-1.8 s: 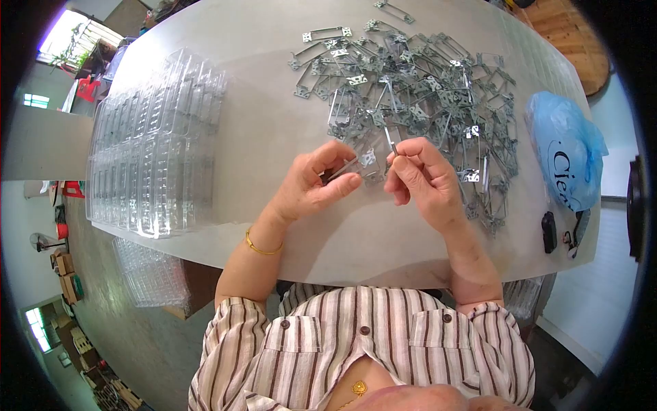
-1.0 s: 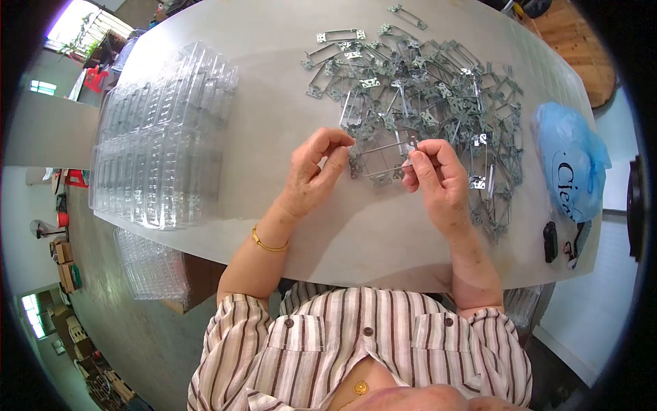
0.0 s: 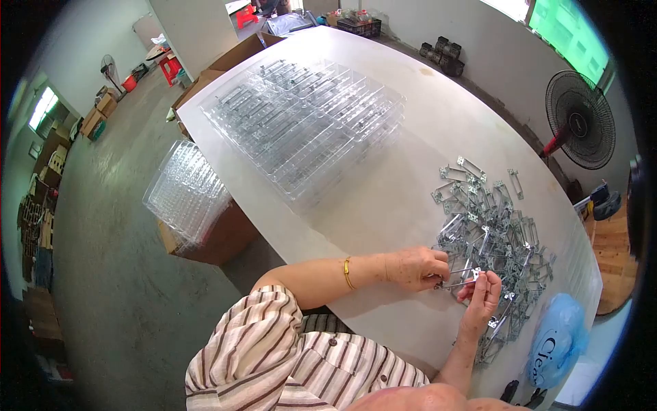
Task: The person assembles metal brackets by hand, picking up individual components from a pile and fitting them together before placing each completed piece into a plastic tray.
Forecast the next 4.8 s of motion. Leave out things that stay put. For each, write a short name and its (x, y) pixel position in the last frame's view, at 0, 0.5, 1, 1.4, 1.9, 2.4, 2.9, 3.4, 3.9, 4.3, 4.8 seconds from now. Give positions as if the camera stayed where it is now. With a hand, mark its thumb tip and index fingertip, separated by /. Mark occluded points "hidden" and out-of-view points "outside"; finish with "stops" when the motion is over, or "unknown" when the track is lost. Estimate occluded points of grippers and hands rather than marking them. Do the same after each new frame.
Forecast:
rectangular metal bracket: (459, 276) (461, 275) (478, 237) (394, 113) (332, 85) (338, 85) (339, 89) (340, 91) (335, 86) hidden hidden
thin metal rod tool: hidden hidden hidden (386, 309) (389, 305) (389, 305) (389, 305) (390, 304) (390, 304) (386, 306) (373, 314)
left hand: (436, 281)/(444, 280) (445, 281)/(447, 278) (456, 255)/(458, 250) (381, 128)/(381, 127) (327, 91)/(321, 93) (335, 93)/(329, 92) (326, 99)/(328, 98) (326, 99)/(330, 99) (327, 71)/(330, 71) (446, 168)/(447, 163) (473, 239)/(471, 235)
right hand: (485, 276)/(482, 274) (488, 278)/(485, 273) (458, 283)/(457, 279) (384, 312)/(387, 308) (386, 309)/(391, 305) (387, 307)/(391, 303) (387, 307)/(391, 303) (386, 308)/(391, 303) (387, 308)/(391, 305) (389, 312)/(392, 306) (382, 321)/(384, 316)

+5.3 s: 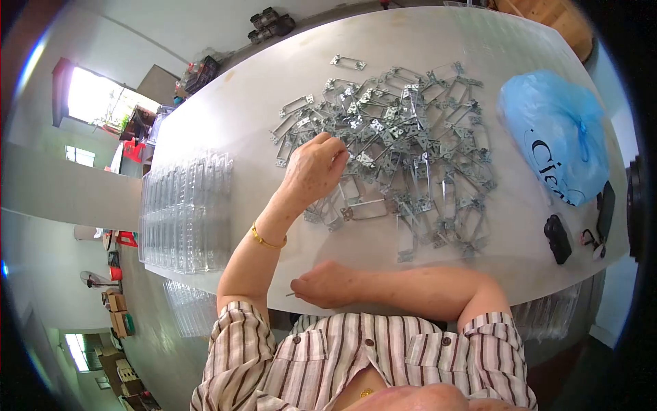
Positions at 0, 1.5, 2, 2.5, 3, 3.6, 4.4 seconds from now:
rectangular metal bracket: hidden (348, 100) (344, 103) (327, 134) (298, 188) (301, 222) (298, 231)
thin metal rod tool: (292, 295) (293, 292) (292, 292) (290, 294) (292, 294) (333, 223) (331, 220)
left hand: (345, 156)/(341, 157) (354, 98)/(333, 111) (344, 96)/(339, 108) (319, 116)/(322, 127) (289, 161)/(290, 175) (294, 201)/(301, 212) (295, 217)/(302, 226)
right hand: (302, 296)/(309, 289) (303, 295)/(308, 287) (302, 296)/(307, 287) (300, 297)/(307, 290) (300, 296)/(301, 291) (327, 231)/(327, 221) (331, 222)/(330, 216)

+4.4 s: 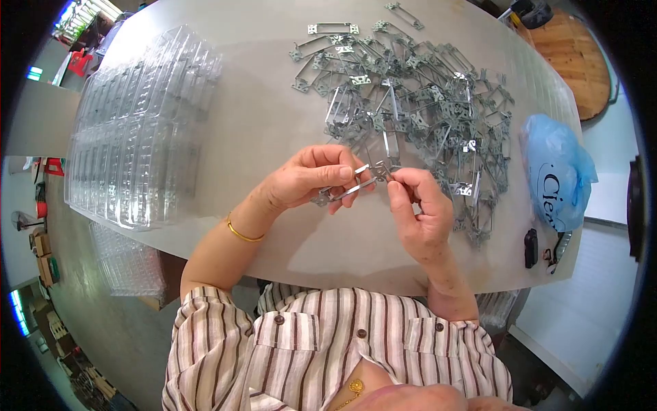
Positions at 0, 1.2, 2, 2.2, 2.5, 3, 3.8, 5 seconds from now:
rectangular metal bracket: (344, 186) (355, 200) (354, 199) (338, 180) (335, 174) (336, 178) (334, 181) (357, 175)
thin metal rod tool: (396, 183) (384, 193) (401, 173) (409, 165) (396, 174) (382, 179) stops
left hand: (348, 167)/(349, 180) (359, 204)/(354, 202) (356, 206)/(359, 209) (345, 161)/(340, 180) (341, 149)/(335, 169) (342, 159)/(335, 175) (332, 162)/(329, 180) (352, 170)/(348, 186)
right hand: (394, 186)/(397, 178) (387, 191)/(379, 190) (408, 157)/(405, 163) (413, 167)/(415, 159) (393, 181)/(401, 171) (381, 183)/(386, 176) (383, 180)/(386, 170) (383, 186)/(385, 187)

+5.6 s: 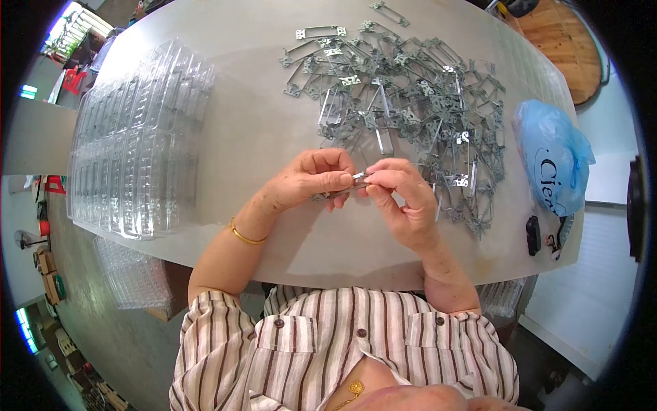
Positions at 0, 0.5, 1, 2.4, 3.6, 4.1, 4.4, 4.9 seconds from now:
rectangular metal bracket: (345, 186) (352, 154) (337, 168) (352, 172) (353, 190) (349, 200) (344, 182) (333, 182)
thin metal rod tool: (370, 184) (397, 161) (365, 163) (370, 166) (375, 185) (378, 179) (400, 171) (388, 174)
left hand: (352, 173)/(352, 183) (314, 143)/(361, 136) (318, 153)/(346, 140) (350, 175)/(357, 180) (360, 198)/(360, 195) (361, 216)/(360, 204) (353, 181)/(361, 193) (341, 154)/(362, 183)
right hand: (372, 188)/(375, 180) (401, 173)/(395, 163) (378, 180)/(373, 177) (380, 182)/(380, 168) (379, 182)/(374, 182) (385, 181)/(389, 186) (404, 171)/(405, 168) (387, 180)/(393, 171)

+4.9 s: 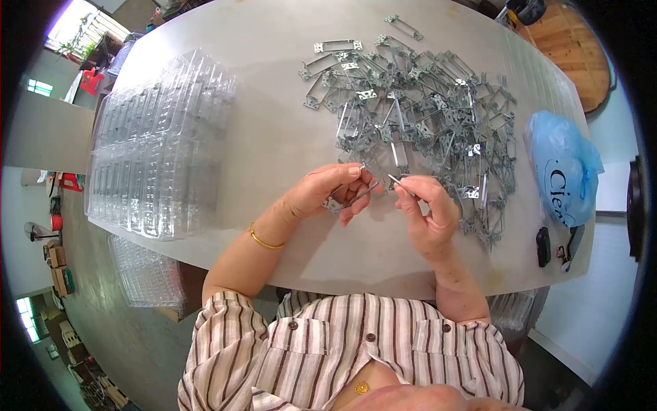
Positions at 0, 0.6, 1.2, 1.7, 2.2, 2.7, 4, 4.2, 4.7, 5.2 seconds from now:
rectangular metal bracket: (350, 192) (356, 185) (352, 190) (354, 192) (352, 202) (349, 203) (371, 188) (372, 186) (363, 194) (371, 194)
thin metal rod tool: (401, 185) (391, 184) (390, 192) (393, 190) (383, 201) (397, 204) (389, 190) stops
left hand: (358, 165)/(377, 193) (360, 174)/(375, 191) (362, 176)/(373, 194) (361, 175)/(375, 195) (363, 180)/(370, 204) (361, 186)/(372, 219) (375, 192)/(376, 200) (372, 190)/(372, 199) (366, 178)/(373, 198) (366, 180)/(382, 196)
right hand: (400, 191)/(406, 183) (395, 196)/(400, 190) (392, 198)/(394, 193) (396, 194)/(402, 190) (388, 202)/(392, 197) (395, 198)/(390, 192) (393, 196)/(395, 199) (392, 196)/(393, 200) (397, 194)/(398, 188) (393, 202)/(396, 193)

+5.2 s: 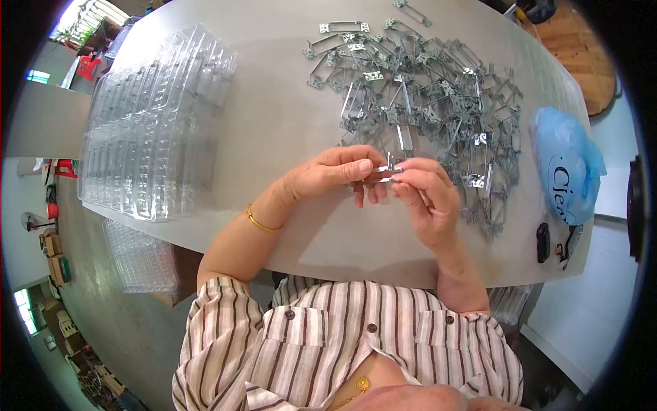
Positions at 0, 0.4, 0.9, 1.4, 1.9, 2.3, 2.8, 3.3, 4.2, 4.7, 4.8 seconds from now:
rectangular metal bracket: (377, 176) (372, 173) (364, 181) (305, 203) (290, 191) (291, 187) (140, 177) (120, 170) (134, 163) hidden hidden
thin metal rod tool: (396, 172) (385, 182) (357, 214) (331, 241) (330, 238) (331, 233) (332, 223) (330, 221) (331, 219) (329, 224) (325, 233)
left hand: (373, 161)/(388, 179) (377, 160)/(381, 162) (361, 190)/(354, 187) (298, 214)/(296, 211) (277, 208)/(276, 201) (281, 206)/(277, 204) (150, 214)/(143, 213) (120, 188)/(120, 189) (130, 191)/(135, 186) (123, 189)/(121, 188) (146, 189)/(141, 190)
right hand: (399, 185)/(403, 176) (388, 195)/(392, 189) (368, 214)/(365, 211) (344, 238)/(342, 235) (343, 238)/(341, 233) (343, 232)/(339, 228) (340, 223)/(336, 218) (339, 222)/(335, 216) (340, 223)/(338, 217) (342, 226)/(340, 220) (343, 235)/(337, 230)

